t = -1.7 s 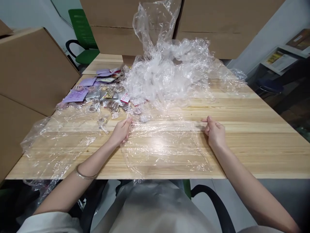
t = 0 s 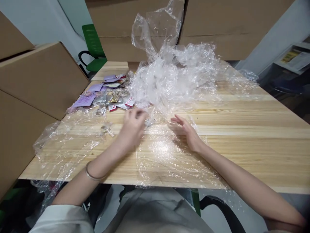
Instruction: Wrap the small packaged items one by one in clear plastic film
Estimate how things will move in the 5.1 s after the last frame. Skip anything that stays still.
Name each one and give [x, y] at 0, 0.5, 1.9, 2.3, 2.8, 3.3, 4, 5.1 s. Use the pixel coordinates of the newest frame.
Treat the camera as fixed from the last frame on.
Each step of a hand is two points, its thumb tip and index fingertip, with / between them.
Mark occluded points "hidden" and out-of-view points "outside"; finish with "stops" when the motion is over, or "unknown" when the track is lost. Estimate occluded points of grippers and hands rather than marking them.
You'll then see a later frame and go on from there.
clear plastic film sheet: [170, 154] [170, 154] [170, 154] [178, 149] [173, 139] [179, 142] [172, 139] [176, 134]
small brown and silver packets: [140, 115] [179, 146] [182, 148] [182, 148] [182, 148] [182, 148] [179, 146] [179, 134]
left hand: [142, 125]/[150, 118] [175, 153]/[185, 134] [144, 157]/[151, 155] [143, 143]/[146, 146] [144, 128]/[141, 136] [156, 154]/[169, 142] [138, 139]/[143, 139] [169, 148]/[166, 129]
right hand: [182, 124]/[174, 114] [186, 133]/[185, 126] [233, 189]/[212, 166] [228, 175]/[222, 178] [208, 136]/[213, 147] [202, 154]/[203, 132] [206, 151]/[195, 145] [190, 140]/[189, 127]

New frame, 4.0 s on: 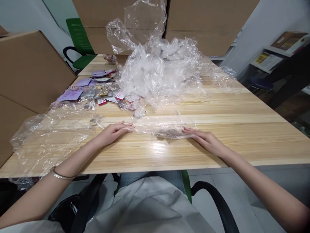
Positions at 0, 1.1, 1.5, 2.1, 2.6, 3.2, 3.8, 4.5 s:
clear plastic film sheet: [162, 129] [166, 124] [160, 126] [168, 125] [176, 124] [173, 124] [173, 123] [164, 126]
small brown and silver packets: [168, 133] [168, 123] [165, 124] [167, 126] [172, 124] [173, 125] [173, 124] [167, 128]
left hand: [129, 129]/[134, 130] [159, 137]/[156, 121] [137, 133]/[142, 122] [141, 125]/[144, 125] [163, 120]/[164, 116] [170, 133]/[169, 122] [169, 133]/[169, 122] [175, 140]/[174, 117]
right hand: [192, 137]/[183, 133] [179, 128]/[177, 118] [176, 129]/[179, 116] [151, 143]/[148, 127] [157, 136]/[153, 130] [178, 136]/[180, 123] [179, 114]/[177, 112] [171, 127]/[162, 125]

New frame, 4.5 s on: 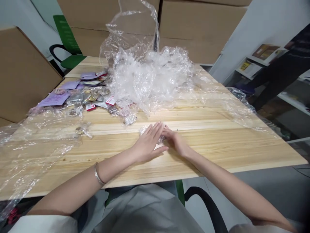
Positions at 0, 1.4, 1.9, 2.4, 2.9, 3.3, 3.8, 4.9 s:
clear plastic film sheet: [156, 135] [157, 120] [214, 74] [201, 100] [196, 87] [193, 79] stops
small brown and silver packets: [159, 137] [158, 117] [214, 73] [201, 100] [196, 87] [193, 79] stops
clear plastic film sheet: [242, 111] [242, 111] [195, 134] [194, 132] [190, 111] [185, 99] [183, 95] [172, 108]
left hand: [167, 149]/[166, 125] [151, 116]/[152, 113] [182, 148]/[185, 135] [179, 142]/[179, 127] [173, 110]/[178, 104] [171, 100]/[175, 99] [170, 98]/[172, 95] [142, 119]/[150, 128]
right hand: [164, 136]/[155, 132] [164, 124]/[157, 119] [213, 77]/[211, 75] [198, 93]/[197, 97] unknown

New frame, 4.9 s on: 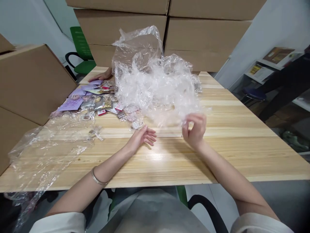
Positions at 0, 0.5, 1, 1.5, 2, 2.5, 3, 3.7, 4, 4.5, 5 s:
clear plastic film sheet: [177, 116] [163, 145] [161, 160] [163, 158] [161, 162] stops
purple and silver sachets: hidden hidden hidden hidden hidden hidden [105, 101] [105, 116] [96, 119] [104, 121] [162, 152]
left hand: [149, 125]/[155, 133] [156, 139]/[160, 127] [158, 129]/[159, 136] [122, 132]/[124, 135] [112, 112]/[107, 108] [107, 107]/[110, 103] [112, 111]/[116, 109] [98, 115]/[102, 115] [88, 109]/[88, 111] [100, 107]/[99, 110] [169, 132]/[163, 136]
right hand: [179, 123]/[177, 120] [186, 119]/[167, 129] [172, 130]/[169, 132] [194, 127]/[199, 133] [159, 147]/[157, 132] [160, 145]/[158, 131] [160, 146]/[158, 131] [160, 145]/[159, 131] [160, 146]/[159, 131] [160, 145]/[158, 131] [188, 124]/[189, 117]

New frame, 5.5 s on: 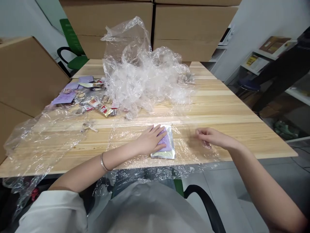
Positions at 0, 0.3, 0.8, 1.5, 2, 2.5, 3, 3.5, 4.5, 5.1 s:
clear plastic film sheet: [157, 146] [146, 147] [137, 150] [152, 148] [162, 142] [161, 143] [160, 139] [161, 137] [160, 139] [173, 124]
purple and silver sachets: [163, 142] [162, 142] [158, 141] [159, 144] [160, 143] [159, 139] [160, 139] [161, 138] [160, 139] [173, 124]
left hand: [167, 143]/[168, 132] [165, 142]/[165, 129] [118, 136]/[109, 143] [158, 126]/[155, 125] [177, 133]/[177, 137] [144, 168]/[161, 157] [155, 147]/[151, 154] [154, 149]/[167, 146] [152, 148]/[159, 147] [161, 128]/[165, 125]
right hand: [191, 136]/[203, 139] [172, 135]/[173, 146] [150, 149]/[144, 134] [145, 148]/[142, 138] [184, 143]/[176, 129] [180, 162]/[169, 156] [172, 146]/[174, 155] [170, 139]/[174, 125] [167, 139]/[155, 137] [185, 134]/[179, 114]

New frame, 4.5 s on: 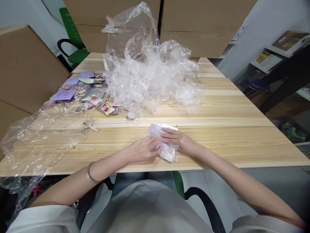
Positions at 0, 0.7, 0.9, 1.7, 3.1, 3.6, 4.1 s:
clear plastic film sheet: [164, 142] [179, 127] [190, 129] [201, 71] [196, 73] stops
purple and silver sachets: [164, 142] [178, 127] [189, 129] [201, 71] [196, 73] stops
clear plastic film sheet: hidden hidden hidden hidden [146, 145] [153, 148] [156, 152]
left hand: [154, 150]/[162, 150] [165, 131]/[170, 128] [181, 122]/[181, 124] [152, 119]/[155, 126] [95, 108]/[124, 120] [124, 130]/[128, 125] [68, 89]/[72, 94]
right hand: [170, 142]/[159, 139] [191, 139]/[185, 116] [196, 134]/[188, 125] [200, 71]/[205, 69] [155, 170]/[161, 173] [151, 143]/[144, 126] [156, 148]/[154, 129]

